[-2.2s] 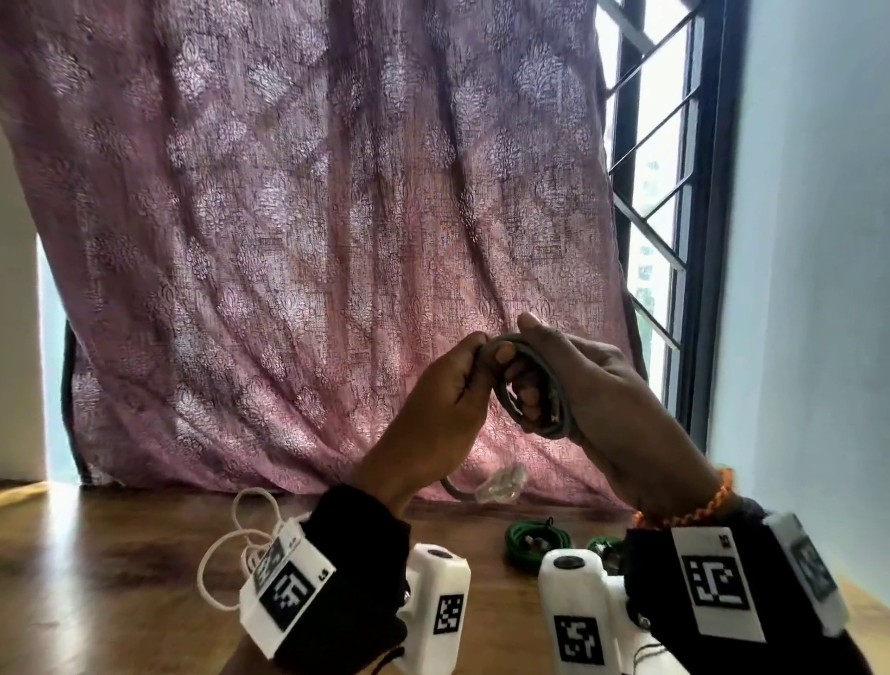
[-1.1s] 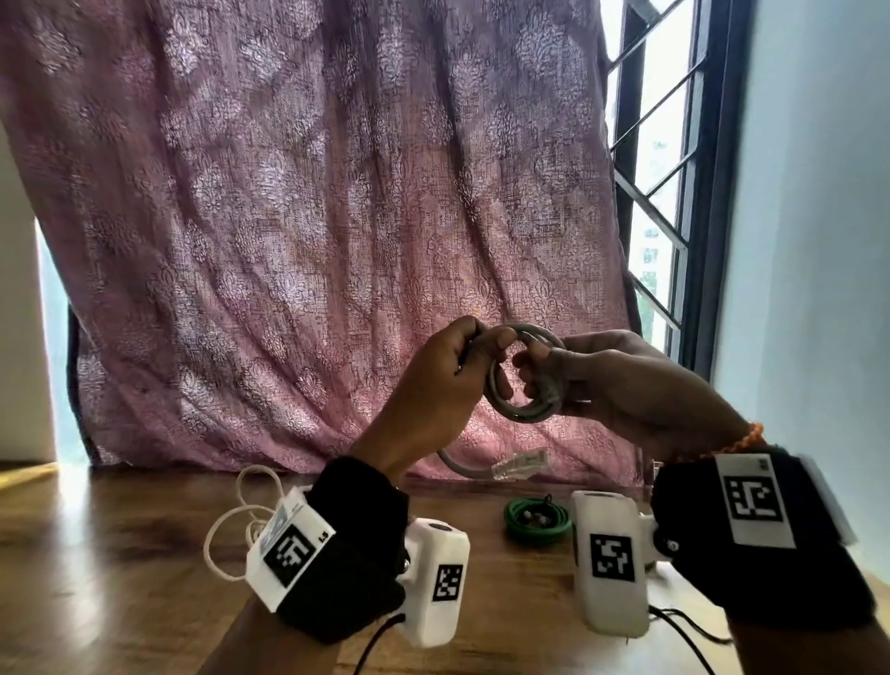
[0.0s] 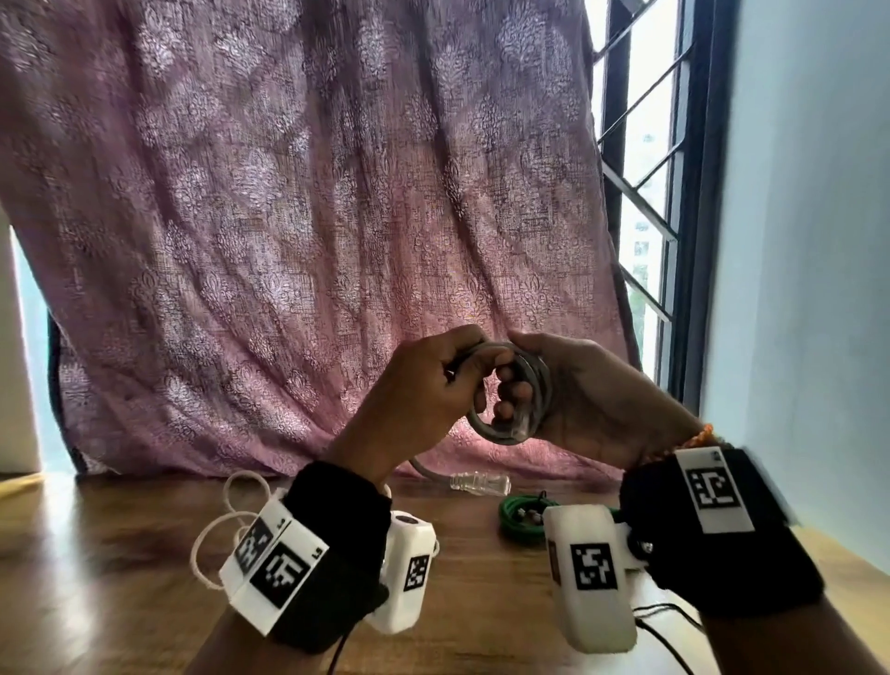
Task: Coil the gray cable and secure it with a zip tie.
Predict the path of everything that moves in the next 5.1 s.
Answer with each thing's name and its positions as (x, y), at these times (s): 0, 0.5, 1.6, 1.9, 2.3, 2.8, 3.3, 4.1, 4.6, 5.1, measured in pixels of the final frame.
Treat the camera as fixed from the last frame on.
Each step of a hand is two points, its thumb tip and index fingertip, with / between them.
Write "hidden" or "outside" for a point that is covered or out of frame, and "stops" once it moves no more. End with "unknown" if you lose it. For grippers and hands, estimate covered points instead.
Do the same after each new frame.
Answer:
gray cable: (506, 394) (496, 370) (506, 347) (495, 359) (502, 394) (499, 401) (489, 391) (497, 372) (496, 363) (504, 363)
left hand: (503, 351)/(498, 373) (487, 323)/(492, 348) (496, 326)/(498, 343) (486, 335)/(480, 347) (508, 360)/(490, 370) (484, 363)/(481, 390) (473, 343)/(487, 372) (468, 381)/(475, 356) (461, 347)/(462, 332) (482, 345)/(492, 335)
right hand: (510, 328)/(498, 371) (511, 322)/(481, 340) (540, 303)/(514, 317) (522, 319)/(485, 330) (491, 352)/(476, 368) (498, 356)/(481, 371) (491, 347)/(467, 356) (514, 323)/(485, 326) (505, 316)/(479, 317) (513, 315)/(484, 310)

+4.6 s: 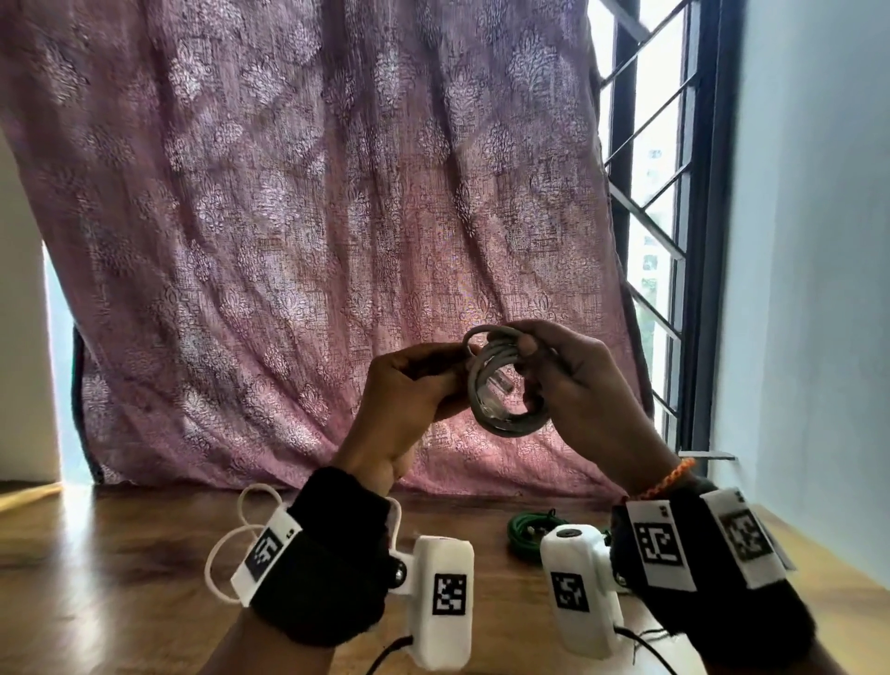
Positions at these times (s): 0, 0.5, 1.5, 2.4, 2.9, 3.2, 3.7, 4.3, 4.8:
gray cable: (506, 383) (514, 383) (481, 387) (466, 614) outside outside outside (468, 651) (454, 643)
black zip tie: hidden hidden hidden hidden outside outside (726, 649) (558, 559) (531, 552)
left hand: (472, 366)/(473, 352) (492, 364)/(502, 355) (473, 359)/(478, 376) (444, 538)/(454, 589) (490, 591)/(497, 662) (495, 600)/(502, 669) (494, 605)/(496, 671) (463, 586)/(475, 630) (465, 602)/(452, 637)
right hand: (515, 337)/(490, 338) (523, 336)/(495, 331) (496, 382)/(491, 350) (588, 537)/(576, 528) outside outside outside/(739, 666) (536, 601)/(536, 576) (493, 613)/(490, 583)

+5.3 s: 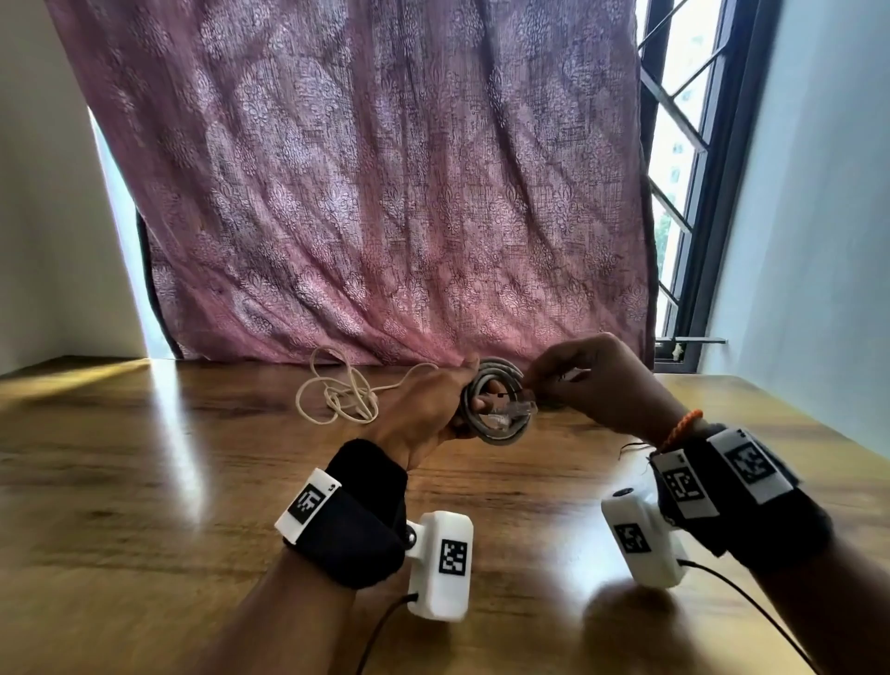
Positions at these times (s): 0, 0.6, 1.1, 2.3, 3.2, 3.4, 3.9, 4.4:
gray cable: (498, 402) (506, 399) (494, 398) (507, 413) stops
black zip tie: (534, 379) (503, 351) (499, 346) (508, 363) stops
left hand: (476, 351)/(503, 387) (490, 342)/(515, 372) (497, 343)/(502, 360) (502, 359)/(506, 352) (504, 354)/(505, 357) (503, 356)/(507, 359) (497, 355)/(502, 359) (503, 353)/(506, 351)
right hand: (526, 395)/(523, 382) (509, 378)/(512, 376) (508, 376)/(514, 384) (514, 355)/(519, 340) (514, 359)/(520, 345) (517, 358)/(520, 347) (507, 366)/(506, 351) (510, 361)/(516, 350)

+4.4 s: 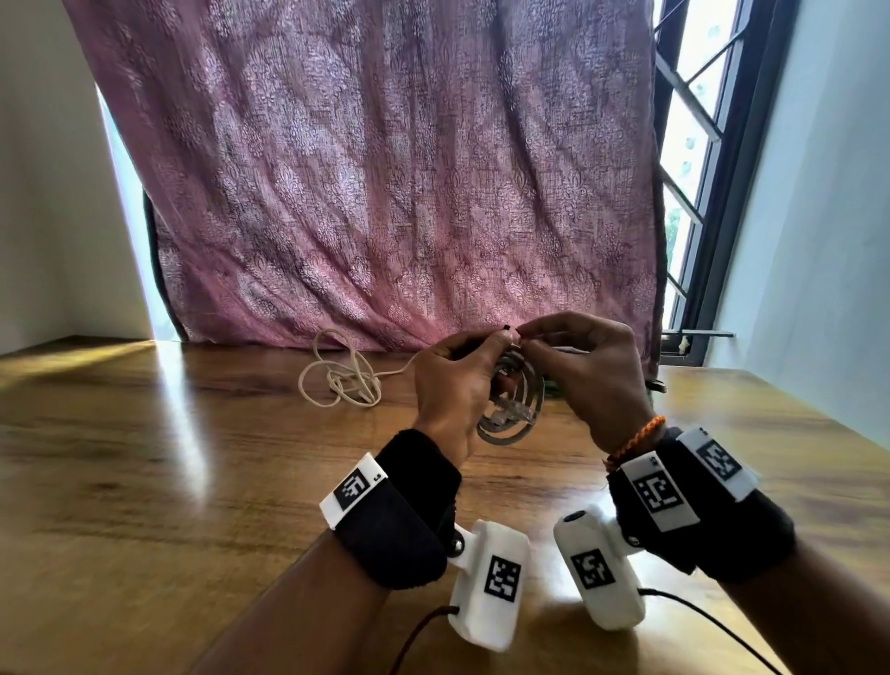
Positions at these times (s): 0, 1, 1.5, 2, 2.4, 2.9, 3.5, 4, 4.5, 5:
gray cable: (509, 399) (509, 403) (514, 405) (536, 402) (549, 411) (533, 390) (524, 392) (524, 394) (513, 357) (488, 320)
black zip tie: (512, 345) (521, 348) (534, 342) (558, 350) (570, 360) (547, 346) (529, 326) (526, 346) (528, 332) (516, 331)
left hand: (509, 334)/(511, 333) (514, 338)/(517, 333) (541, 348)/(540, 331) (557, 378)/(557, 336) (570, 387)/(569, 345) (550, 354)/(537, 340) (553, 353)/(542, 337) (527, 357)/(536, 354) (530, 347)/(531, 321) (483, 340)/(503, 333)
right hand: (516, 342)/(521, 331) (523, 344)/(524, 333) (540, 338)/(534, 330) (562, 338)/(545, 328) (566, 337)/(564, 337) (558, 319)/(557, 316) (538, 333)/(531, 323) (542, 333)/(526, 335) (532, 334)/(528, 327) (537, 340)/(517, 338)

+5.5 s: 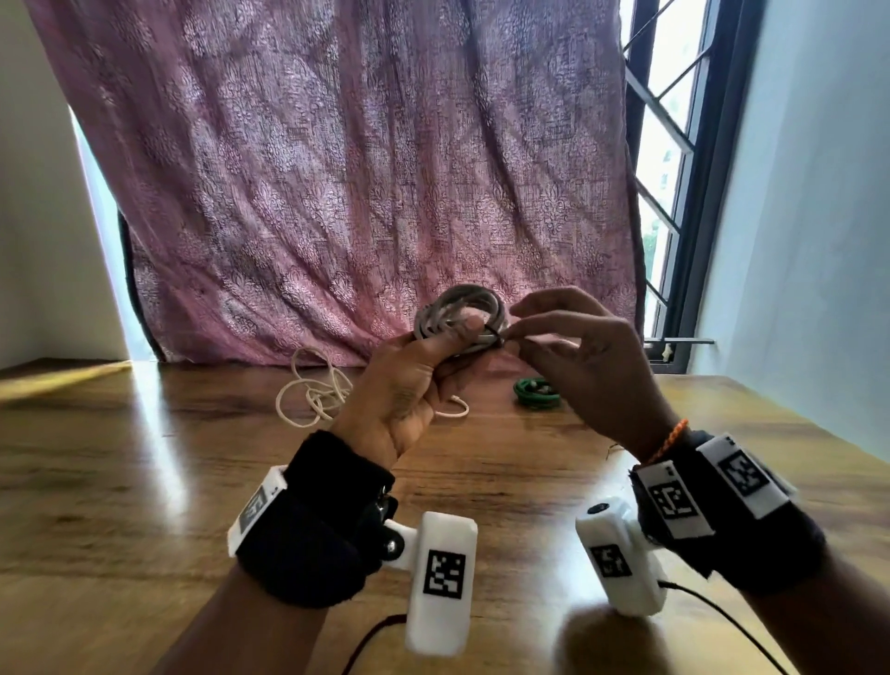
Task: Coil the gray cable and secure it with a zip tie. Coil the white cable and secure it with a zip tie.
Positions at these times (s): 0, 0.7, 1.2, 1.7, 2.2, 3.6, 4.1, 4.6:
gray cable: (460, 320) (471, 316) (477, 320) (475, 330) (475, 328) (475, 324) (523, 349) (484, 382)
black zip tie: (495, 334) (512, 333) (513, 335) (510, 343) (507, 338) (506, 340) (545, 360) hidden
left hand: (477, 323)/(487, 323) (497, 328)/(495, 316) (494, 327)/(501, 319) (492, 333)/(500, 336) (484, 325)/(498, 329) (483, 330)/(493, 328) (487, 335)/(472, 362) (414, 376)/(423, 363)
right hand: (508, 344)/(504, 334) (524, 332)/(520, 319) (525, 333)/(528, 337) (529, 333)/(517, 328) (525, 337)/(510, 331) (528, 326)/(524, 308) (545, 344)/(546, 347) (489, 367)/(492, 369)

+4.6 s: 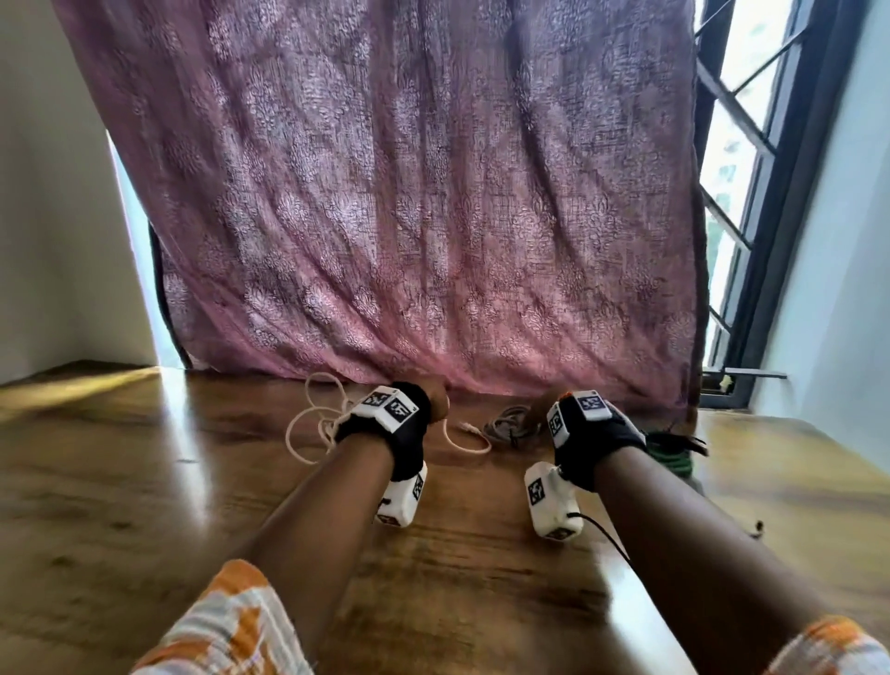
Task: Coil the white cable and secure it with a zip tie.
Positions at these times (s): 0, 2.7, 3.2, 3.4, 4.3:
white cable: (331, 420) (337, 465) (391, 447) (548, 166) (632, 323)
left hand: (436, 407)/(446, 391) (218, 346)/(218, 355) (510, 282)/(518, 316) (512, 203)/(519, 247) (614, 348)/(592, 362)
right hand: (519, 404)/(523, 404) (637, 345)/(633, 355) (525, 243)/(523, 283) (567, 237)/(582, 271) (673, 243)/(691, 241)

